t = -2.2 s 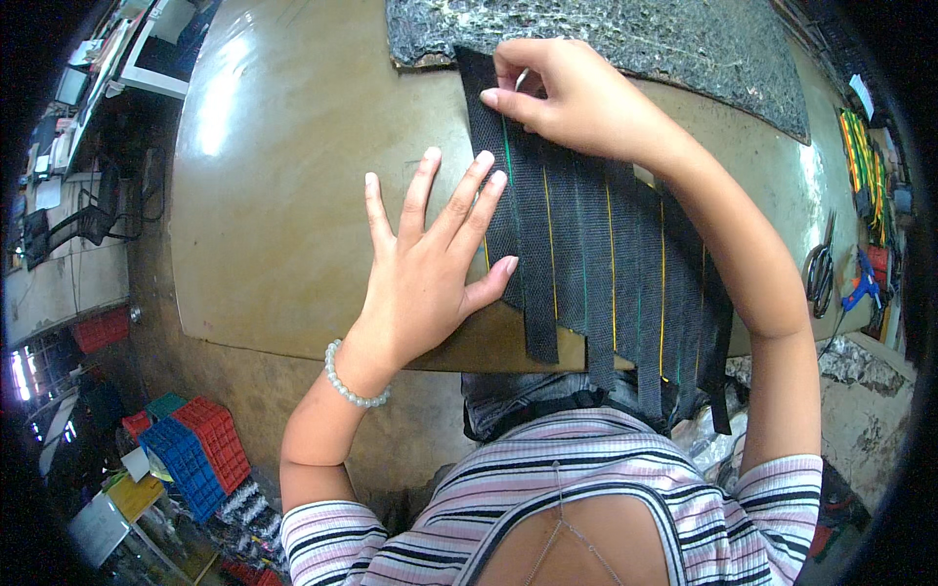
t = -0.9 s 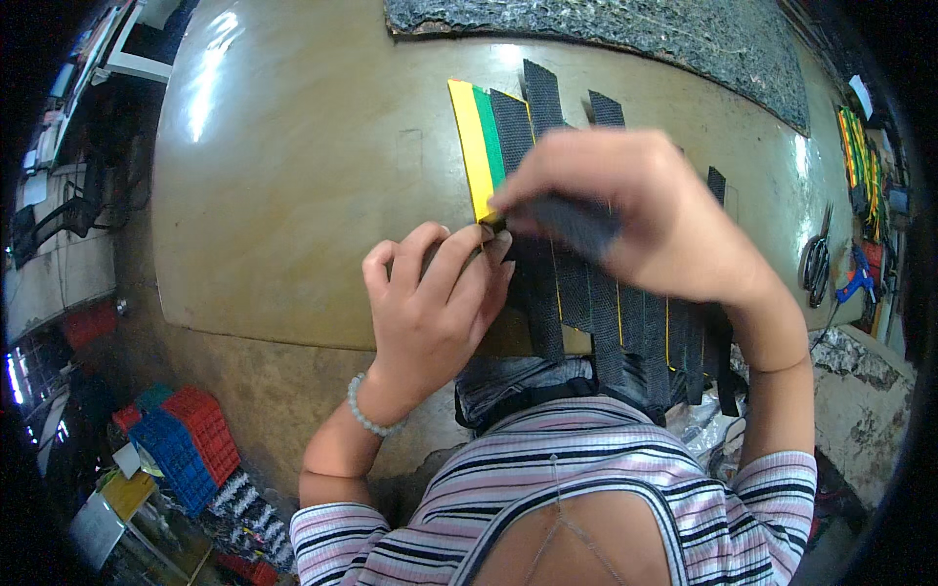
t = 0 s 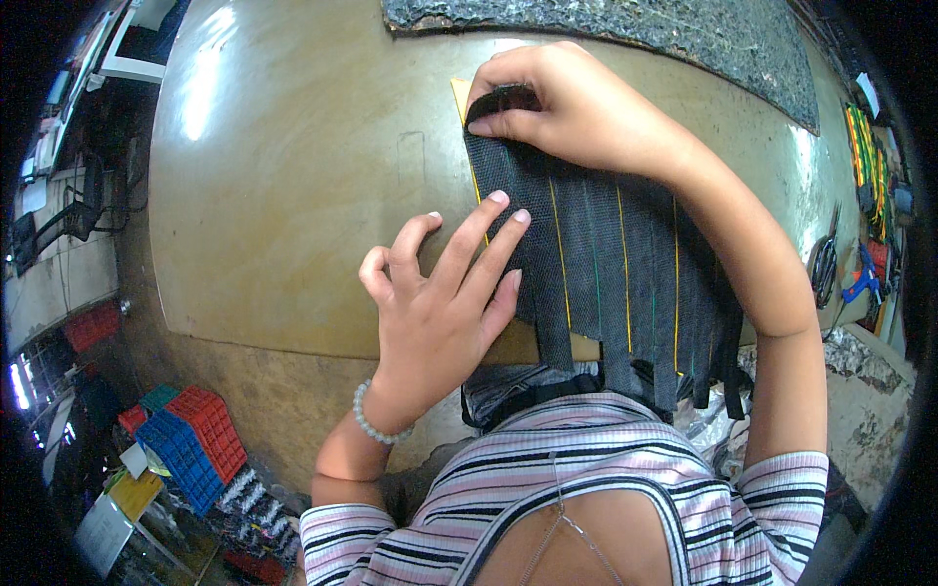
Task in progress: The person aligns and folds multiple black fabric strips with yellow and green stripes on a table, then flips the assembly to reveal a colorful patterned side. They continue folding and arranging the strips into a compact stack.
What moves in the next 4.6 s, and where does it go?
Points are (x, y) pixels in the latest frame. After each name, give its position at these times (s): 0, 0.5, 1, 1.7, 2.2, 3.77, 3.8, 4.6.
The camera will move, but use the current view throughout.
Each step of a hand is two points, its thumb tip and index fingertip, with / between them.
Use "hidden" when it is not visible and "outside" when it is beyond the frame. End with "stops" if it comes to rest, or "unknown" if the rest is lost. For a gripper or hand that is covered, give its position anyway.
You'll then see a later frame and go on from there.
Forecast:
black webbing strip: (491, 168) (489, 168) (519, 286) (571, 301) (548, 201) (500, 172) (501, 172) (502, 180)
left hand: (502, 276)/(513, 226) (497, 275)/(504, 215) (476, 274)/(501, 189) (538, 321)/(534, 268) (503, 256)/(498, 253) (489, 318)/(501, 307) (490, 318)/(503, 304) (493, 309)/(506, 296)
right hand: (486, 129)/(483, 105) (487, 134)/(486, 113) (567, 368)/(539, 358) (609, 318)/(605, 282) (545, 215)/(509, 218) (495, 188)/(482, 162) stops

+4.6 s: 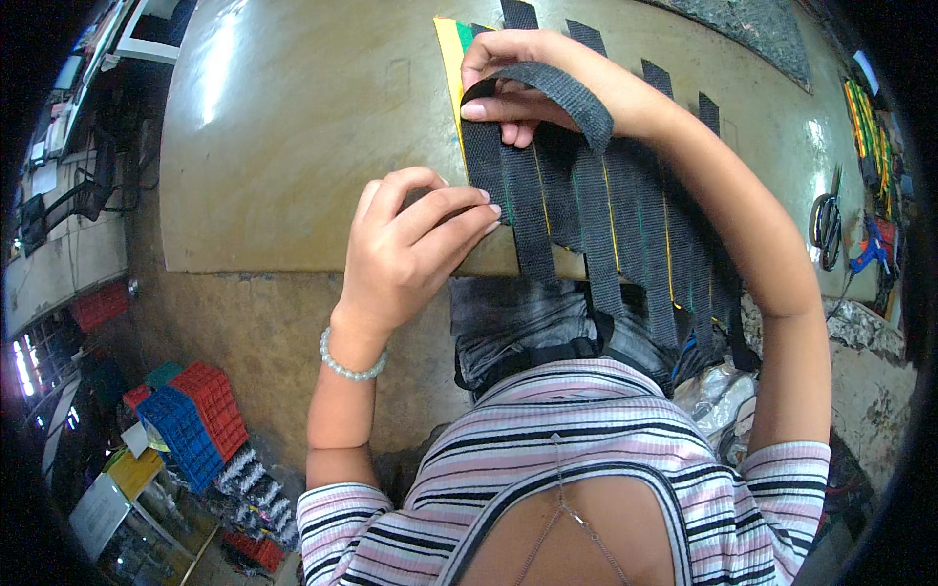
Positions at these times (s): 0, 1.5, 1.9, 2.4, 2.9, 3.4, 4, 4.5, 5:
black webbing strip: (482, 97) (475, 99) (475, 103) (477, 103) (481, 112) (469, 87) (466, 78) (474, 80) (472, 97)
left hand: (478, 227)/(488, 209) (478, 242)/(493, 214) (481, 241)/(495, 214) (503, 201)/(493, 177) (492, 196)/(483, 115) (493, 199)/(478, 120) (490, 197)/(479, 115) (481, 117)/(461, 73) (475, 123)/(424, 70)
right hand: (477, 98)/(468, 89) (459, 70)/(471, 75) (457, 80)/(464, 68) (475, 73)/(460, 59) (469, 70)/(466, 49) (450, 38)/(455, 27) (440, 24)/(481, 12) (450, 10)/(461, 5) (476, 29)/(458, 13)

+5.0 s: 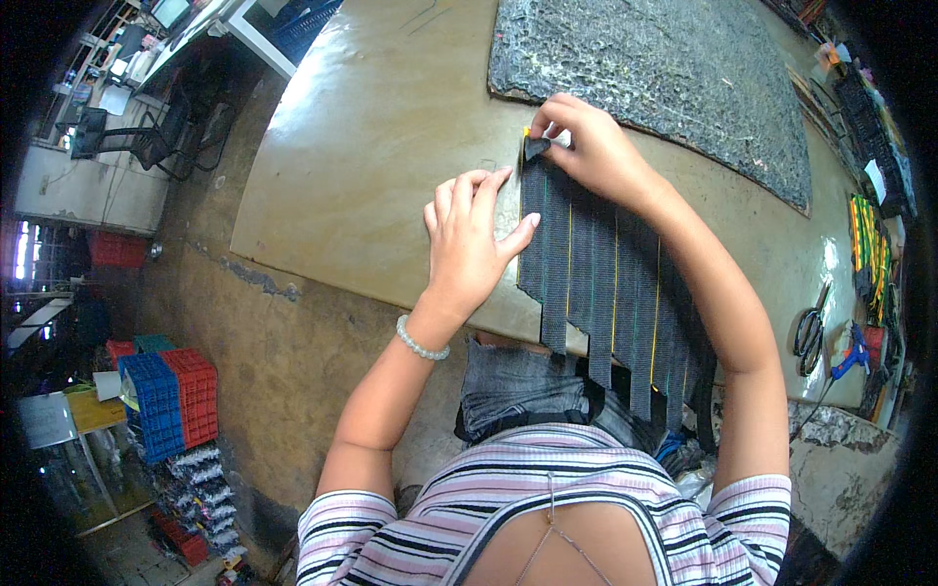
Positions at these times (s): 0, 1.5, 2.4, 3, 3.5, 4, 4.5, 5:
left hand: (531, 223)/(504, 172) (534, 224)/(524, 150) (530, 225)/(530, 152) (532, 225)/(528, 156) (534, 230)/(525, 145) (532, 227)/(522, 136) (532, 224)/(529, 163) (541, 187)/(517, 146)
right hand: (548, 148)/(538, 132) (555, 177)/(542, 159) (554, 197)/(548, 172) (548, 192)/(546, 166) (544, 148)/(553, 135) (540, 146)/(550, 136) (533, 143)/(551, 140) (537, 153)/(552, 138)

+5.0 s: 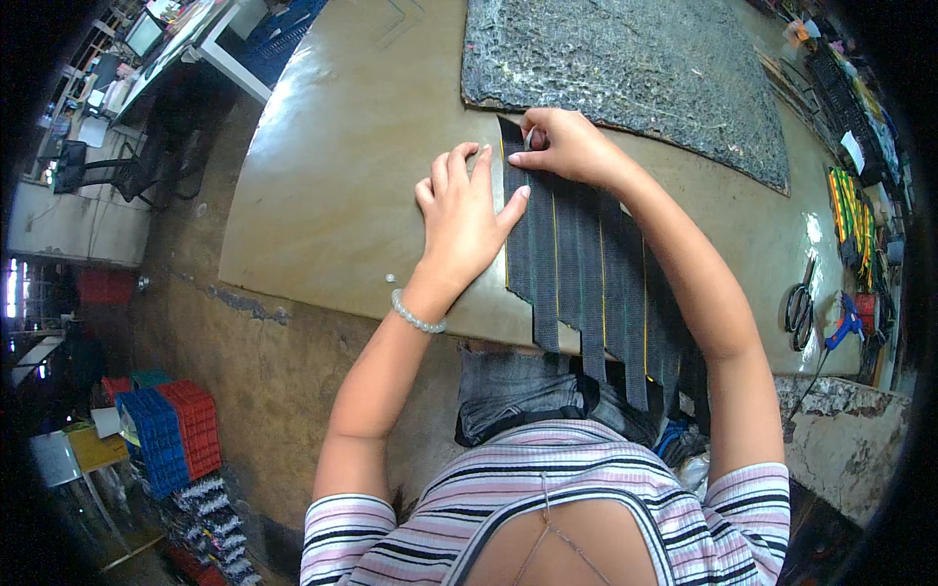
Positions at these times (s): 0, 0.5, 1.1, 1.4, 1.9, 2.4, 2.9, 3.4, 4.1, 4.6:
black webbing strip: (517, 198) (561, 159) (668, 146) (645, 127) (790, 243) (716, 295) stops
colorful striped fabric panel with black backing strips: (595, 268) (637, 278) (694, 308) (677, 275) (712, 174) (604, 235) (583, 232) (599, 235) stops
left hand: (520, 193)/(493, 154) (539, 187)/(535, 170) (644, 153)/(627, 128) (592, 170)/(579, 156) (649, 226)/(701, 213) (645, 316)/(663, 302) (693, 310)/(709, 299) (692, 302)/(697, 295) stops
right hand: (513, 159)/(527, 143) (593, 113)/(576, 89) (710, 135)/(685, 110) (716, 107)/(696, 59) (788, 239)/(788, 197) (716, 317)/(718, 303) (705, 315)/(711, 305) (708, 307)/(711, 302) (702, 315)/(710, 310) (698, 319)/(715, 296)

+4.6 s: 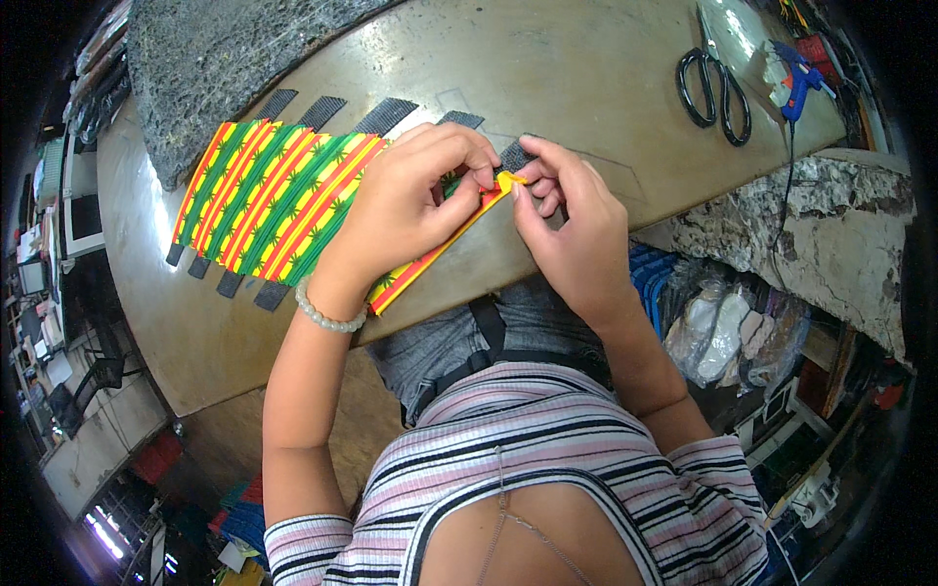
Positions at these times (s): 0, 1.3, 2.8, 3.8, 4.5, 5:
black webbing strip: (513, 155) (515, 157) (518, 148) (432, 329) (436, 357) (427, 353)
colorful striped fabric panel with black backing strips: (319, 205) (319, 205) (327, 210) (292, 271) (301, 269) (510, 222)
left hand: (475, 186)/(476, 177) (489, 180)/(491, 169) (488, 173)/(489, 158) (288, 331)/(261, 281) (358, 374)/(315, 329) (473, 247)/(501, 207)
right hand: (521, 196)/(519, 155) (524, 174)/(522, 142) (527, 176)/(524, 157) (420, 338)/(373, 320) (382, 266)/(330, 240) (597, 238)/(594, 188)

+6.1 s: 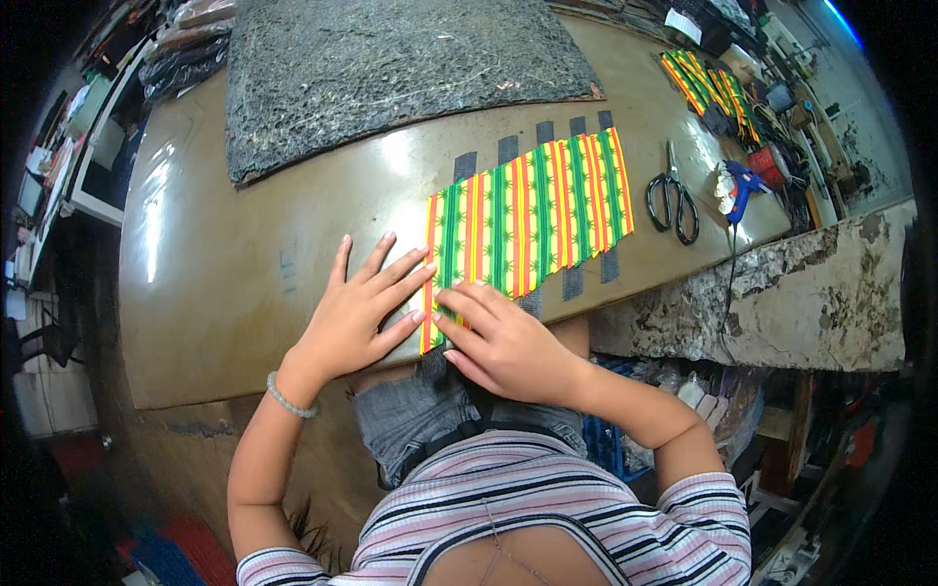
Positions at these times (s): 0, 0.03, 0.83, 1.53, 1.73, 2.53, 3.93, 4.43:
left hand: (414, 315)/(429, 266) (414, 316)/(428, 266) (408, 300)/(427, 261) (429, 334)/(440, 259) (429, 328)/(439, 261) (437, 340)/(437, 252) (446, 344)/(438, 250) (431, 340)/(439, 260)
right hand: (451, 356)/(442, 315) (449, 358)/(439, 319) (441, 349)/(434, 331) (449, 327)/(445, 310) (458, 347)/(443, 326) (466, 339)/(443, 321) stops

